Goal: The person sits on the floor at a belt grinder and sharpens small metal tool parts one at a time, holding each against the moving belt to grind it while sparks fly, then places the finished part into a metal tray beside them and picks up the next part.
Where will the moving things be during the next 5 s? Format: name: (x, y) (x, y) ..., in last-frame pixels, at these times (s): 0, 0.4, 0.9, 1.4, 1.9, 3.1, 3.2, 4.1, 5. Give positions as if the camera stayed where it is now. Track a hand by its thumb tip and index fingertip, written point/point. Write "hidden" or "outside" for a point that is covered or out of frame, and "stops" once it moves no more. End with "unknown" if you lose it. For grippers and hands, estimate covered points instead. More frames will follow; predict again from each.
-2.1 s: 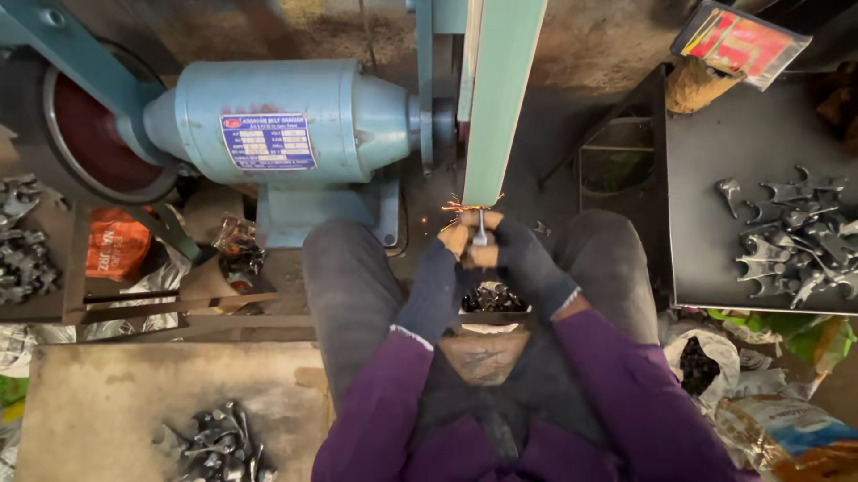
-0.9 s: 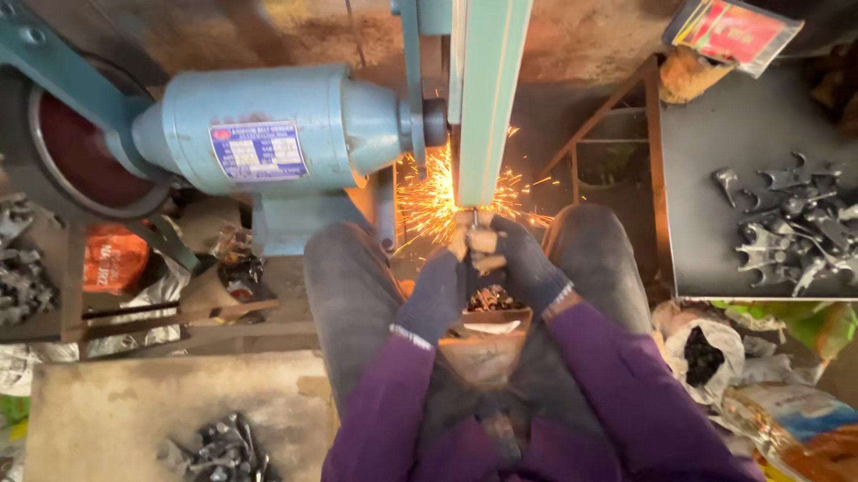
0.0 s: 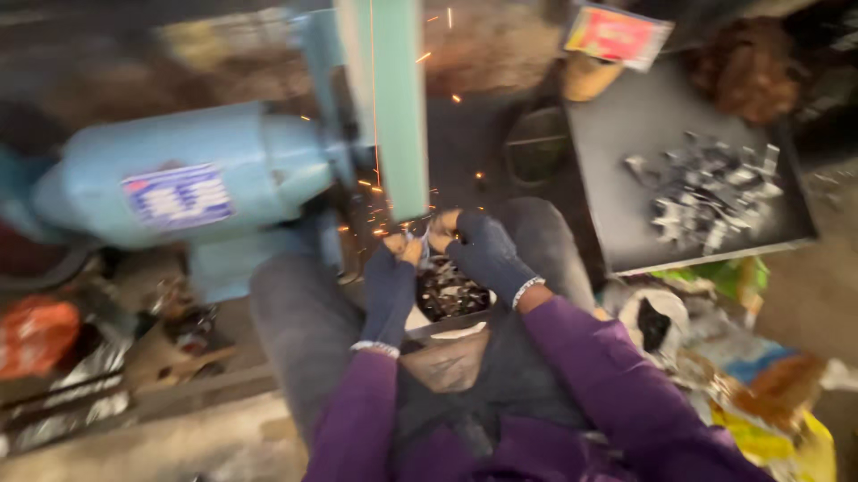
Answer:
forked metal tool part: hidden hidden (419, 278) (439, 219) (425, 235) (438, 229) (443, 226) (436, 230) (403, 238)
left hand: (420, 240)/(417, 235) (463, 264)/(452, 257) (406, 262)/(419, 265) (435, 236)/(438, 228) (410, 243)/(414, 235) (436, 227)/(445, 237) (441, 221)/(450, 235) (424, 233)/(423, 228) (391, 246)/(401, 243)
right hand: (436, 241)/(439, 225) (609, 155)/(614, 135) (429, 291)/(424, 282) (452, 222)/(451, 204) (430, 243)/(429, 250) (447, 238)/(446, 253) (454, 231)/(453, 250) (451, 227)/(445, 225) (407, 243)/(407, 240)

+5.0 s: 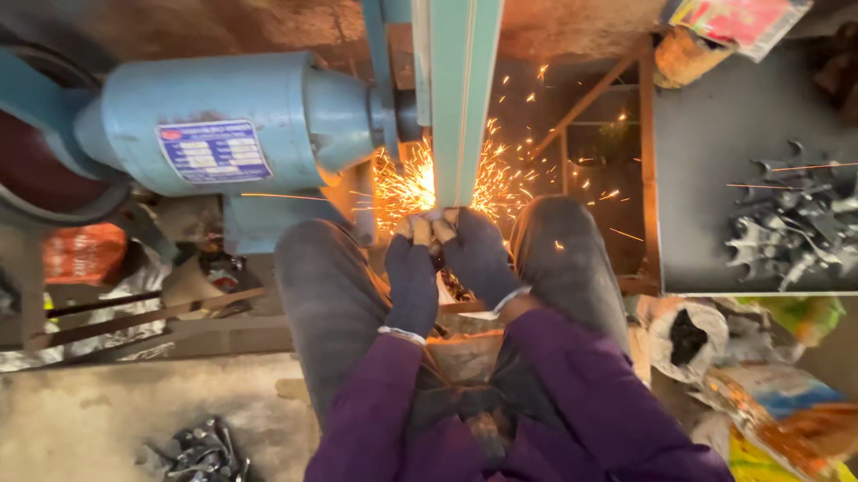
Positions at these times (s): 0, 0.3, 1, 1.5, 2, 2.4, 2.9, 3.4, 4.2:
forked metal tool part: (434, 217) (460, 229) (454, 234) (455, 221) (461, 228) (453, 219) hidden hidden hidden
left hand: (420, 223)/(431, 221) (458, 241)/(458, 243) (454, 238)/(458, 240) (441, 233)/(467, 236) (454, 228)/(460, 228) (444, 224)/(442, 216) (486, 265)/(471, 253) (457, 288)/(441, 273) (487, 286)/(471, 266)
right hand: (438, 224)/(438, 220) (454, 268)/(452, 222) (446, 281)/(447, 220) (451, 238)/(440, 220) (463, 245)/(455, 222) (458, 224)/(453, 211) (833, 224)/outside outside outside

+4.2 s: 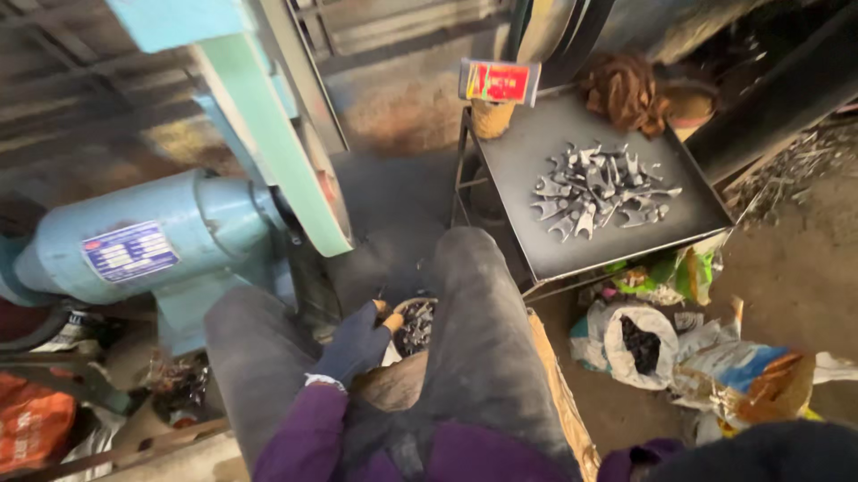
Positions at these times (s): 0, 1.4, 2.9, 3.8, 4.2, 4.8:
forked metal tool part: hidden (365, 274) (354, 267) (353, 283) (372, 257) (361, 263)
left hand: (398, 319)/(386, 309) (359, 287)/(355, 284) (338, 276)/(345, 268) (341, 287)/(352, 289) (372, 258)/(380, 267) (355, 266)/(364, 272)
right hand: (631, 475)/(668, 460) (374, 283)/(379, 279) (354, 274)/(354, 284) (358, 286)/(365, 271) (383, 262)/(382, 272) (371, 269)/(368, 268)

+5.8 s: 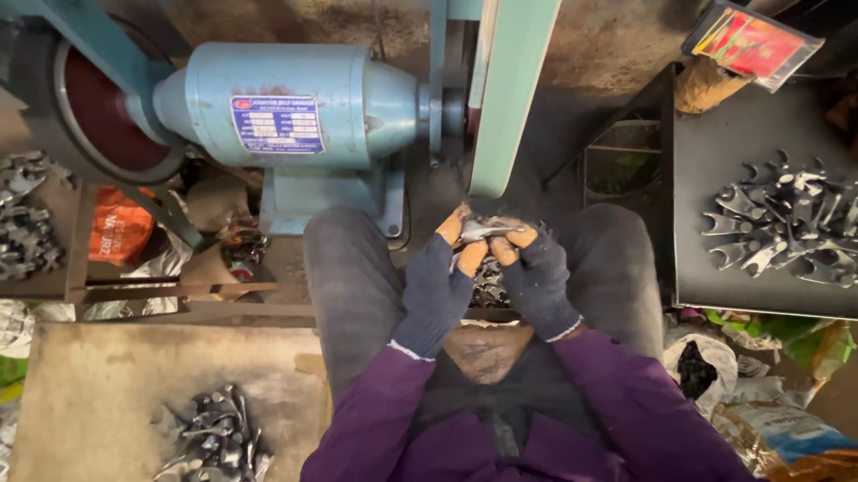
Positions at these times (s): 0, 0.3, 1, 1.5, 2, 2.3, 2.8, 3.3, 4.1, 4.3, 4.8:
forked metal tool part: (483, 230) (482, 214) (454, 207) (474, 223) (487, 223) (486, 227) (485, 228) (485, 218) (609, 217) (641, 216) (722, 216)
left hand: (476, 247)/(459, 213) (475, 218)/(468, 204) (444, 211)/(439, 216) (459, 223)/(471, 224) (467, 228)/(482, 228) (468, 227)/(482, 227) (468, 225)/(491, 233) (470, 215)/(491, 223) (493, 255)/(476, 232) (509, 254)/(490, 234) (466, 246)/(468, 248)
right hand: (499, 241)/(500, 228) (488, 229)/(476, 220) (458, 213)/(460, 219) (481, 230)/(481, 214) (481, 237)/(472, 215) (473, 246)/(471, 211) (484, 235)/(465, 216) (477, 227)/(473, 215) (622, 197)/(650, 166) (727, 202)/(752, 193) (487, 258)/(489, 253)

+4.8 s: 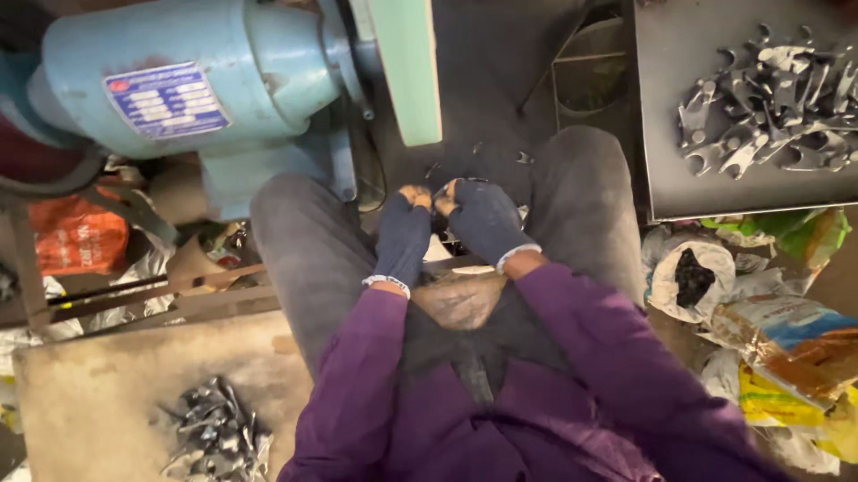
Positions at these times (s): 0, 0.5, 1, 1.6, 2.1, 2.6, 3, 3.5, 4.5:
forked metal tool part: (432, 201) (456, 134) (430, 155) (411, 156) (450, 152) (418, 152) (452, 153) (415, 151) (432, 164)
left hand: (426, 194)/(430, 195) (450, 157)/(455, 144) (417, 163)/(426, 157) (400, 157)/(416, 157) (457, 160)/(462, 168) (421, 154)/(421, 154) (440, 156)/(446, 152) (398, 153)/(400, 151) (419, 168)/(432, 173)
right hand: (446, 203)/(449, 197) (470, 137)/(474, 118) (438, 168)/(434, 171) (418, 163)/(427, 163) (461, 167)/(455, 177) (426, 192)/(418, 194) (468, 140)/(466, 137) (418, 159)/(422, 160) (426, 185)/(414, 160)

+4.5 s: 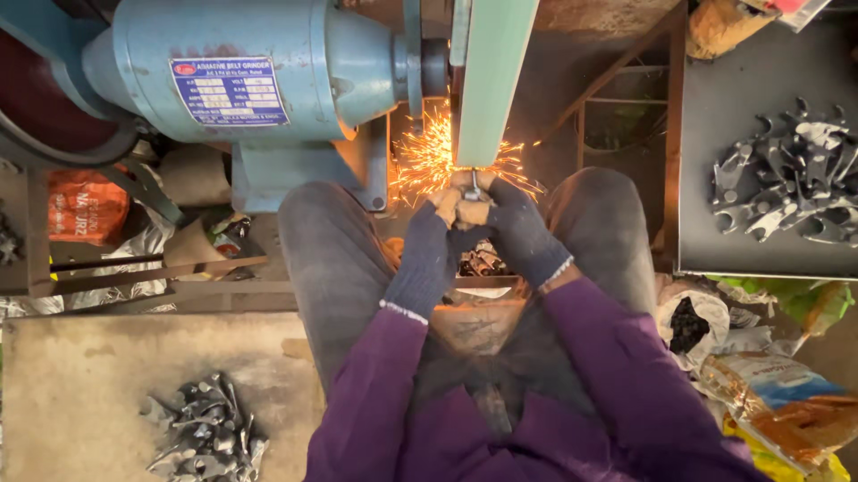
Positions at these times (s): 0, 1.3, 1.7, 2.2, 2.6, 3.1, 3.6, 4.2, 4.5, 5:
forked metal tool part: (473, 189) (464, 190) (473, 193) (563, 182) (639, 173) (738, 161) stops
forked metal tool part: hidden hidden hidden hidden hidden (484, 182) (503, 159) (455, 172) (453, 177) (492, 177)
left hand: (456, 189)/(468, 197) (454, 181)/(478, 186) (463, 192)/(463, 189) (501, 225)/(484, 208) (502, 223)/(496, 213) (463, 188)/(467, 183) (501, 177)/(502, 178) (440, 175)/(445, 179) (437, 184)/(449, 182) (494, 180)/(498, 191)
right hand: (466, 208)/(455, 182) (466, 186)/(461, 183) (483, 190)/(481, 181) (700, 154)/(752, 139) (672, 163)/(691, 156) (485, 195)/(473, 196) (513, 147)/(516, 128) (461, 183)/(465, 187) (459, 185)/(460, 182) (503, 192)/(494, 206)

